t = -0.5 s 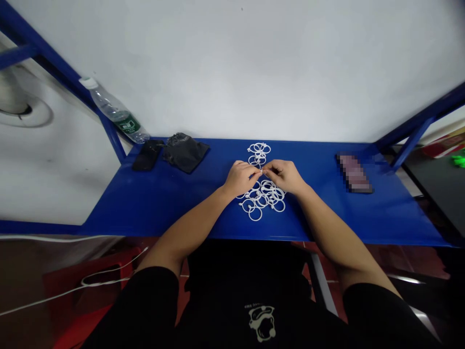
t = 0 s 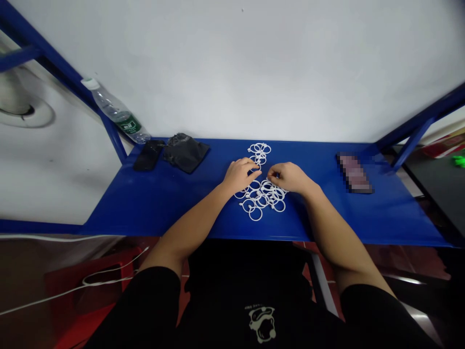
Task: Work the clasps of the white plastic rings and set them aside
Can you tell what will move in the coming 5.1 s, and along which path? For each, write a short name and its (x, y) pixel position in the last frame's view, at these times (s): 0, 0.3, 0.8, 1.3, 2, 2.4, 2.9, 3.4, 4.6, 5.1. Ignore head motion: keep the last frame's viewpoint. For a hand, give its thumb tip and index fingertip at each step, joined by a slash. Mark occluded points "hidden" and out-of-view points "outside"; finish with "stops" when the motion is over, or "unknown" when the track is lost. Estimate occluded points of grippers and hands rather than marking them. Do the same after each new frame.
white plastic ring: (254, 160) (254, 161) (258, 168) (260, 174) hidden hidden hidden hidden hidden hidden
white plastic ring: hidden hidden hidden (261, 158) (261, 162) (261, 169) (263, 173) hidden hidden hidden
white plastic ring: hidden hidden hidden hidden hidden (254, 163) (254, 163) (253, 166) (262, 178) hidden
right hand: (269, 177)/(270, 180) (266, 170)/(266, 169) (264, 168)/(262, 169) (264, 168)/(263, 169) (268, 163)/(261, 156) (261, 168)/(261, 170) (262, 168)/(265, 170) (265, 169)/(264, 167) (265, 166)/(261, 162) (260, 173)/(257, 170)

